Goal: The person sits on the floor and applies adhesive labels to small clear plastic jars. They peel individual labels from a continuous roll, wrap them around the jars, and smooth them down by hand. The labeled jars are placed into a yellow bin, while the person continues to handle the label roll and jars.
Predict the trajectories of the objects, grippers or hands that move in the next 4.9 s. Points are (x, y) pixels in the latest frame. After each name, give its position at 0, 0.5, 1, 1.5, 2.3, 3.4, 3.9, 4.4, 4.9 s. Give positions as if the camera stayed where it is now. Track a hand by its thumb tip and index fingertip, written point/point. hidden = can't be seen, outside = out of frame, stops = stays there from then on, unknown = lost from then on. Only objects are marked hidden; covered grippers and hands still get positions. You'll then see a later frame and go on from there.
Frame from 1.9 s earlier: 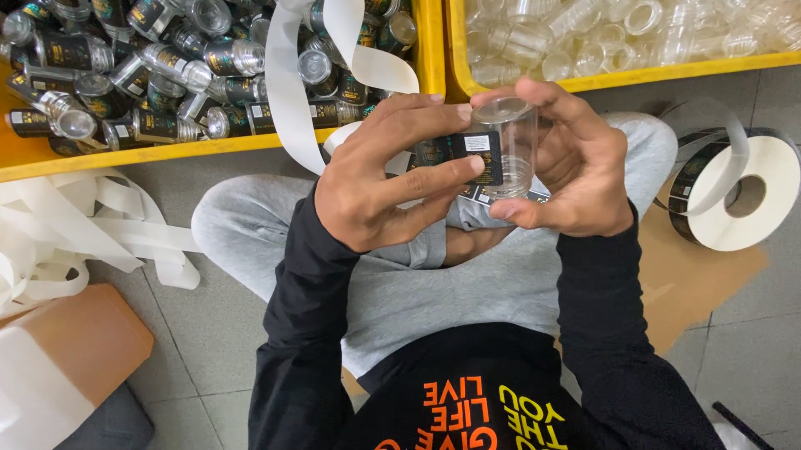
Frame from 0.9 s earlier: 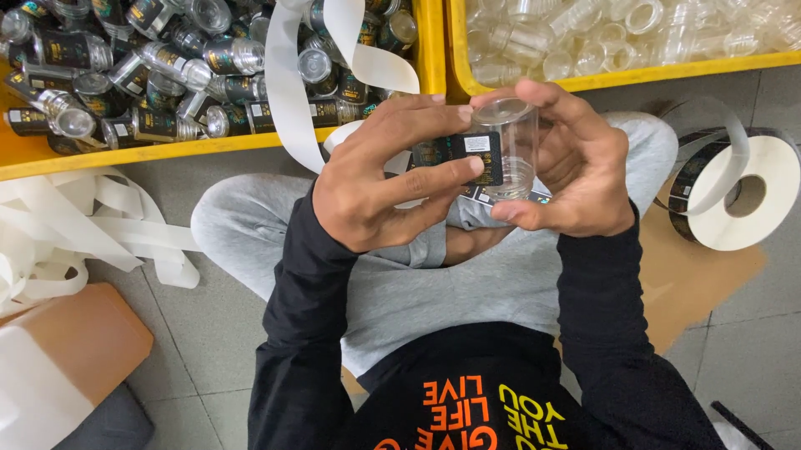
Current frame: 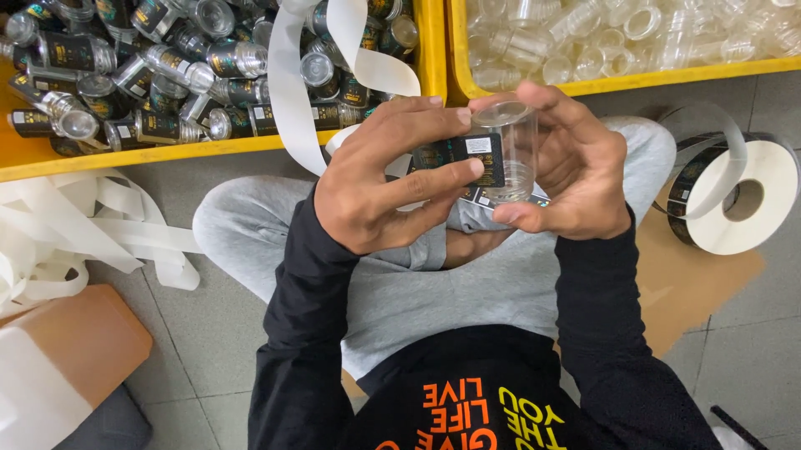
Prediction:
clear plastic jar with black label: (504, 151) (507, 154) (499, 155) (490, 159) (482, 153) (480, 146) (470, 148) (470, 154) (466, 146)
left hand: (458, 192)/(475, 167) (462, 190)/(477, 167) (465, 201)/(451, 93) (460, 182)/(438, 156) (447, 176)/(428, 163) (455, 175)/(435, 156) (467, 181)/(423, 134) (459, 165)/(441, 142) (472, 168)/(449, 123)
right hand: (500, 220)/(532, 94) (510, 223)/(535, 93) (511, 213)/(528, 92) (511, 211)/(505, 98) (505, 202)/(506, 101) (500, 202)/(499, 92) (486, 201)/(495, 98) (504, 173)/(486, 98) (511, 156)/(481, 88)

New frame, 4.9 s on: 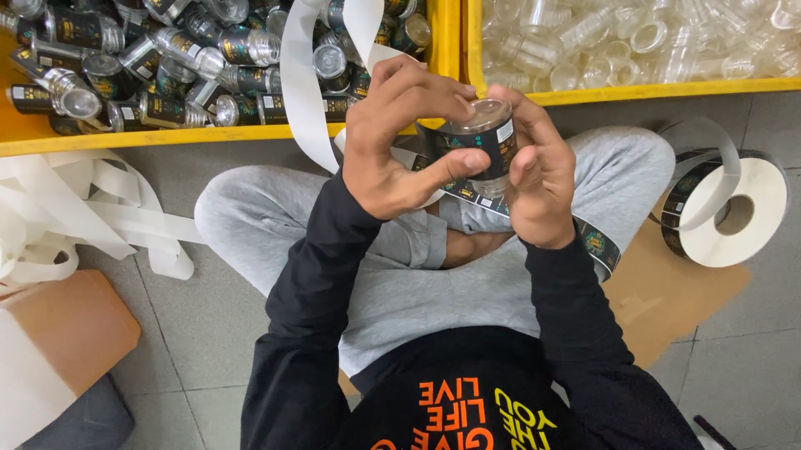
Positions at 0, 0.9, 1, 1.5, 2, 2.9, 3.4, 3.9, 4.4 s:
clear plastic jar with black label: (482, 146) (481, 151) (488, 151) (495, 138) (476, 132) (475, 130) (472, 135) stops
left hand: (488, 168)/(469, 122) (480, 168)/(462, 128) (480, 168)/(454, 145) (464, 133)/(448, 139) (494, 167)/(464, 98) (482, 151)/(453, 116) (486, 163)/(456, 116) (487, 165)/(464, 116) (467, 131)/(463, 116)
right hand: (527, 158)/(497, 91) (502, 211)/(514, 96) (472, 204)/(512, 95) (490, 180)/(508, 109) (484, 167)/(502, 169) (480, 170)/(487, 169) (487, 174)/(481, 173) (484, 170)/(478, 180) (500, 164)/(481, 189)

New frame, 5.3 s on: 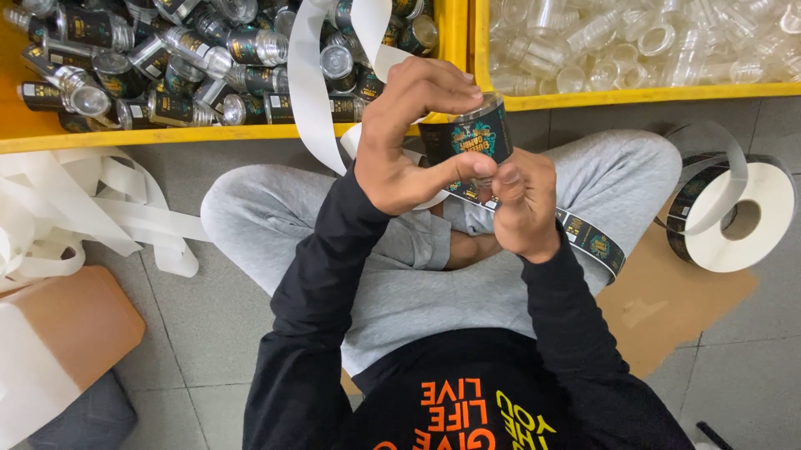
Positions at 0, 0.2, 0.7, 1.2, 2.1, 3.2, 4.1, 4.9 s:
clear plastic jar with black label: (481, 138) (480, 140) (479, 141) (474, 145) (469, 150) (468, 160) (475, 143) (475, 143)
left hand: (494, 171)/(476, 112) (479, 141)/(469, 118) (494, 173)/(478, 117) (500, 207)/(476, 120) (495, 189)/(461, 132) (477, 172)/(469, 144) (497, 204)/(480, 110) (502, 197)/(480, 111)
right hand: (505, 168)/(493, 198) (511, 167)/(476, 187) (521, 168)/(504, 201) (519, 170)/(499, 206) (452, 211)/(458, 191) (488, 203)/(458, 191) (519, 158)/(499, 196) (521, 155)/(470, 171)

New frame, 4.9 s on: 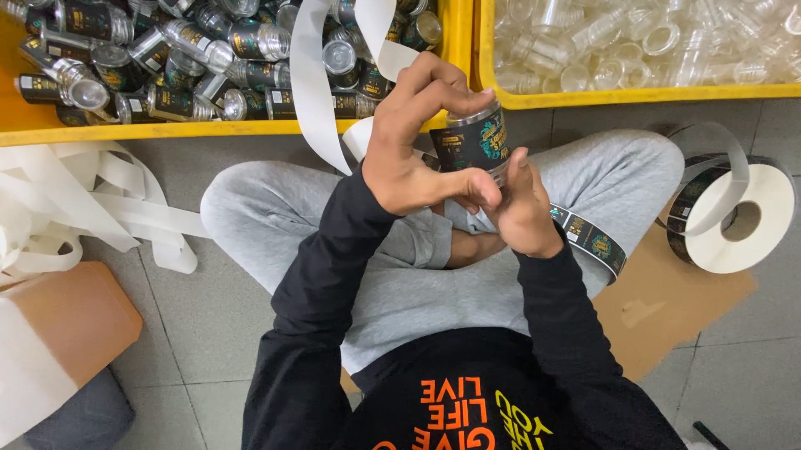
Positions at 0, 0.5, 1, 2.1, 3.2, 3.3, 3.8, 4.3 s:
clear plastic jar with black label: (478, 141) (479, 145) (478, 146) (479, 144) (484, 149) (482, 149) (479, 151) (462, 148)
left hand: (505, 196)/(485, 108) (501, 182)/(487, 112) (492, 152)/(482, 110) (496, 162)/(485, 104) (481, 147)/(487, 112) (474, 138)/(487, 108) (495, 169)/(477, 120) (495, 179)/(432, 143)
right hand: (525, 154)/(473, 169) (527, 151)/(472, 176) (522, 150)/(466, 162) (518, 149)/(465, 163) (508, 157)/(491, 205) (506, 157)/(488, 203) (523, 155)/(466, 169) (439, 183)/(482, 189)

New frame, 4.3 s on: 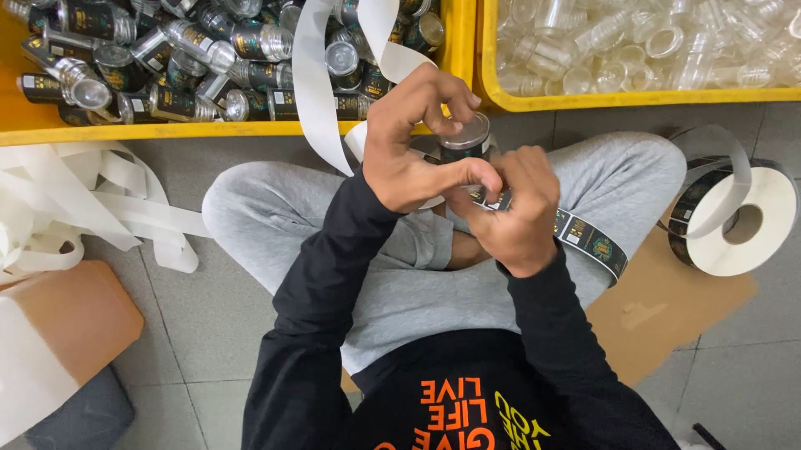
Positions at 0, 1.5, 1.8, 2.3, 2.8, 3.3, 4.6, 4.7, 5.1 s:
strip of black labels on white backing: (482, 198) (482, 198) (482, 198) (477, 193) (483, 186) (525, 181) (499, 173) (496, 173) (491, 179)
black adhesive label: hidden hidden hidden (461, 184) (472, 181) (517, 179) (505, 185) (502, 186) (501, 201)
left hand: (498, 182)/(436, 145) (398, 29)/outside (433, 76)/(429, 33) (475, 162)/(479, 141) (437, 178)/(452, 147) (481, 173)/(505, 122) (497, 153)/(497, 137) (501, 159)/(499, 146) (504, 167)/(500, 159)
right hand: (442, 185)/(485, 191) (479, 170)/(497, 144) (485, 167)/(500, 145) (491, 192)/(508, 169) (499, 202)/(504, 184) (550, 209)/(562, 189) (506, 185)/(524, 140) (497, 181)/(517, 136) (491, 179)/(498, 157)

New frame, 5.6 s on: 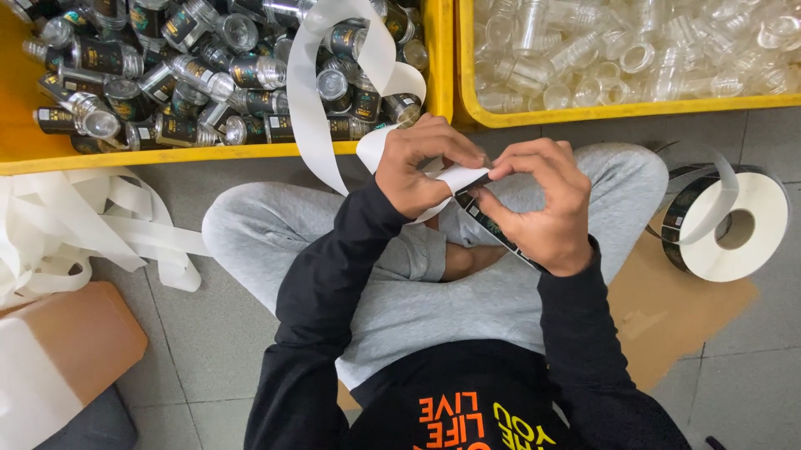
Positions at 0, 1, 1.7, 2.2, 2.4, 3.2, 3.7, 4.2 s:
strip of black labels on white backing: (463, 189) (463, 195) (464, 196) (465, 197) (464, 194) (479, 197) (514, 202) (502, 236)
black adhesive label: (483, 212) (485, 219) (486, 220) (487, 222) (486, 223) (503, 226) (609, 251) (719, 174)
left hand: (482, 175)/(482, 166) (489, 183)/(478, 181) (487, 182)/(476, 182) (485, 187)/(476, 183) (487, 181)/(476, 181) (483, 180)/(470, 172) (470, 185)/(461, 173) (447, 211)/(452, 190)
right hand: (479, 184)/(491, 174) (477, 191)/(491, 190) (478, 192)/(493, 192) (482, 191)/(496, 196) (479, 194)/(498, 198) (513, 212)/(529, 223) (662, 281)/(689, 271) (786, 243)/outside

